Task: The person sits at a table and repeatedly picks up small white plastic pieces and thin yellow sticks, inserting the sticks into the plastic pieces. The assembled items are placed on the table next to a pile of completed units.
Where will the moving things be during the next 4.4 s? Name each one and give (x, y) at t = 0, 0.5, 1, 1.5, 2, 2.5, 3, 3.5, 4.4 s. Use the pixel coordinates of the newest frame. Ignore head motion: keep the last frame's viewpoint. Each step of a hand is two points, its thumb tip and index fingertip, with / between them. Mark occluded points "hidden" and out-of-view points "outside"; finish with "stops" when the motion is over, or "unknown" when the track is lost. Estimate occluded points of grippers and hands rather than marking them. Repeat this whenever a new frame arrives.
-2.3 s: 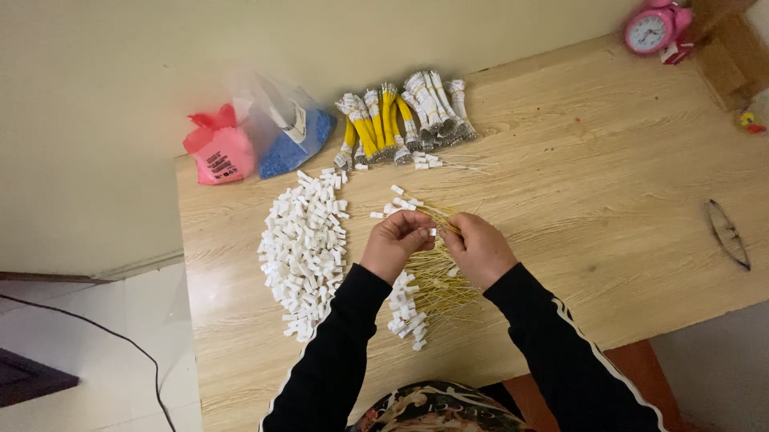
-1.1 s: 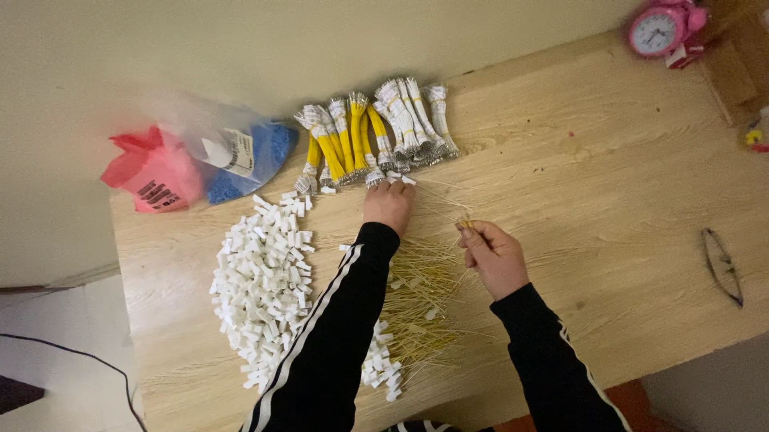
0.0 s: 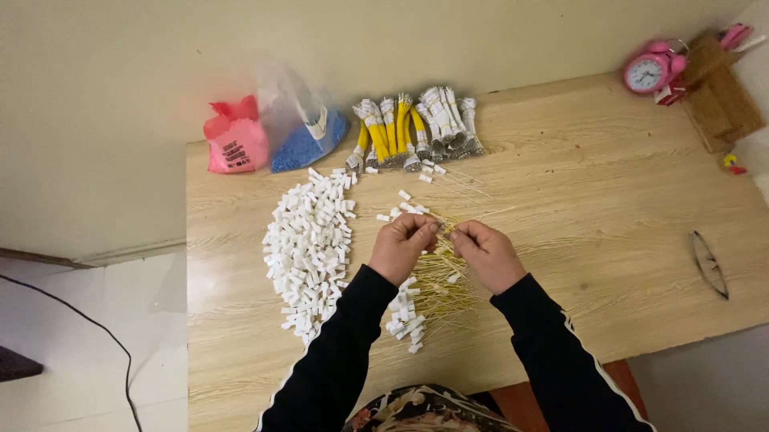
bunch of thin yellow wires: (457, 232) (455, 235) (455, 229) (461, 238) (469, 230) (480, 223) (474, 225) (472, 216) (497, 189)
white connector with wire: (433, 224) (432, 230) (434, 228) (435, 237) (442, 232) (453, 229) (452, 229) (446, 221) (421, 220)
right hand: (455, 232)/(452, 242) (448, 244)/(448, 243) (451, 234)/(448, 239) (444, 241)/(445, 239) (456, 234)/(463, 230) (472, 230)/(472, 227) (466, 232)/(472, 231) (460, 222)/(465, 218) (500, 181)/(493, 185)

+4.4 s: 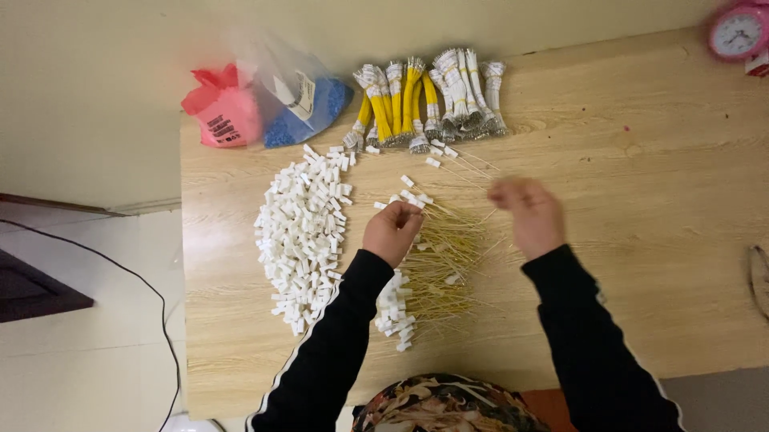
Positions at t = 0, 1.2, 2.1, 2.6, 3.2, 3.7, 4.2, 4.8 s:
bunch of thin yellow wires: (502, 192) (460, 205) (453, 233) (464, 230) (466, 234) (463, 238) (463, 235) (487, 163)
white connector with wire: (433, 162) (441, 204) (429, 229) (433, 229) (434, 232) (437, 239) (438, 235) (412, 227)
left hand: (422, 219)/(420, 212) (444, 208)/(444, 196) (429, 234)/(432, 233) (432, 235)/(435, 233) (427, 239)/(433, 223) (429, 241)/(439, 231) (431, 237)/(436, 229) (415, 226)/(417, 223)
right hand: (507, 184)/(498, 187) (462, 210)/(463, 212) (450, 237)/(449, 242) (451, 235)/(451, 236) (451, 240)/(453, 235) (452, 245)/(449, 238) (453, 239)/(451, 237) (479, 168)/(480, 163)

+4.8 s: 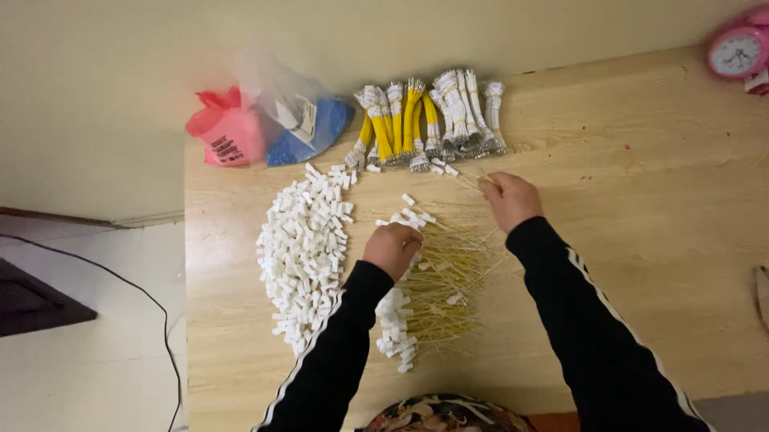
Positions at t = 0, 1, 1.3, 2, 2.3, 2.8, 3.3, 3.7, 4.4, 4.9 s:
bunch of thin yellow wires: (490, 181) (467, 211) (475, 234) (472, 244) (464, 253) (465, 251) (463, 253) (463, 249) (457, 234) (468, 186)
white connector with wire: (452, 170) (429, 213) (433, 233) (431, 243) (435, 243) (433, 240) (437, 249) (441, 247) (433, 230) hidden
left hand: (419, 243)/(421, 240) (434, 218)/(434, 205) (434, 239)/(436, 228) (432, 250)/(436, 253) (436, 246)/(439, 249) (428, 239)/(435, 236) (430, 243)/(438, 234) (435, 243)/(443, 235) (433, 234)/(437, 226) (414, 232)/(412, 224)
right hand: (482, 186)/(483, 181) (461, 220)/(457, 212) (465, 235)/(463, 236) (474, 243)/(465, 248) (453, 258)/(453, 247) (455, 251)/(453, 246) (449, 257)/(452, 251) (449, 254)/(451, 249) (444, 238)/(443, 242) (464, 186)/(470, 189)

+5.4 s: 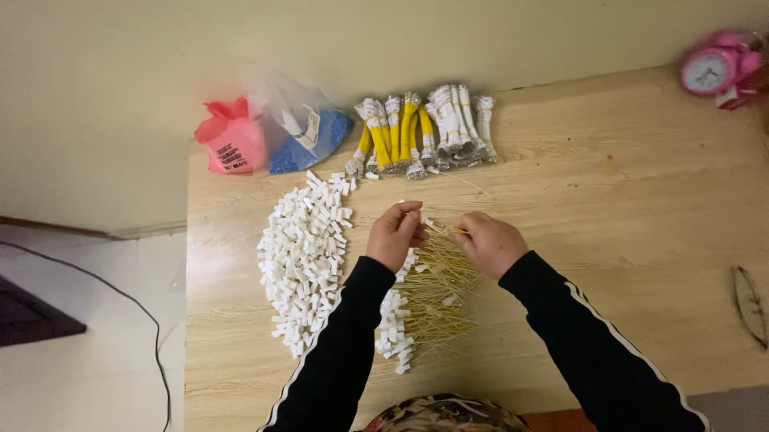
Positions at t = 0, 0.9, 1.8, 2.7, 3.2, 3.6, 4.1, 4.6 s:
bunch of thin yellow wires: (460, 232) (459, 252) (458, 250) (464, 250) (460, 249) (459, 248) (472, 199) (469, 188)
white connector with wire: (427, 223) (435, 244) (437, 245) (431, 248) (434, 248) (430, 247) (410, 242) hidden
left hand: (415, 213)/(420, 205) (437, 252)/(439, 250) (435, 249)/(438, 246) (421, 233)/(426, 245) (423, 233)/(429, 246) (421, 233)/(425, 245) (418, 238)/(415, 242) (402, 232)/(397, 224)
right hand: (454, 237)/(460, 233) (457, 255)/(454, 255) (455, 256)/(451, 258) (452, 253)/(455, 251) (447, 253)/(452, 252) (449, 252)/(449, 251) (466, 200)/(463, 198) (463, 185)/(468, 188)

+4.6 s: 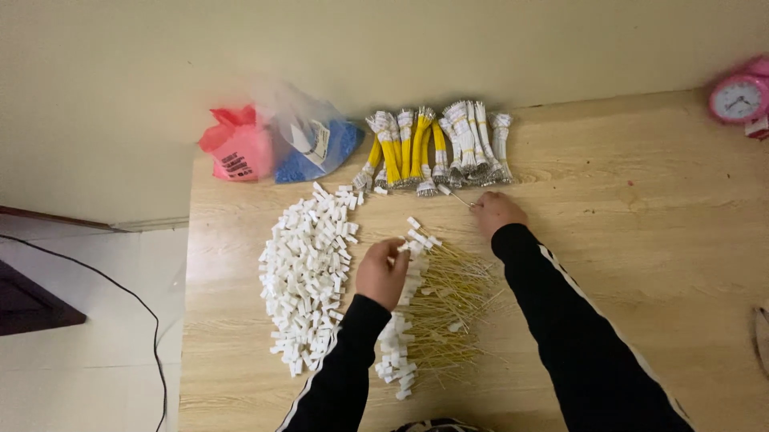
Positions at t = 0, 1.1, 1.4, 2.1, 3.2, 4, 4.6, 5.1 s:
bunch of thin yellow wires: (479, 208) (462, 304) (462, 310) (456, 307) hidden hidden hidden hidden
pile of assembled wires with white connectors: (430, 308) (430, 308) (430, 308) (430, 308) (430, 308) (430, 308) (431, 285) (443, 261)
white connector with wire: (445, 190) (416, 295) (420, 292) (431, 300) (436, 299) hidden hidden hidden
left hand: (408, 253)/(404, 244) (424, 296)/(425, 278) (413, 298)/(424, 279) (425, 299)/(430, 273) (429, 297)/(433, 279) (386, 300)/(382, 280) (409, 329)/(382, 294) (392, 320)/(371, 284)
right hand: (474, 205)/(478, 206) (455, 301)/(453, 299) (455, 316)/(455, 308) (452, 304)/(454, 307) (446, 302)/(449, 300) (447, 326)/(443, 286) (433, 353)/(424, 307) (446, 322)/(440, 278)

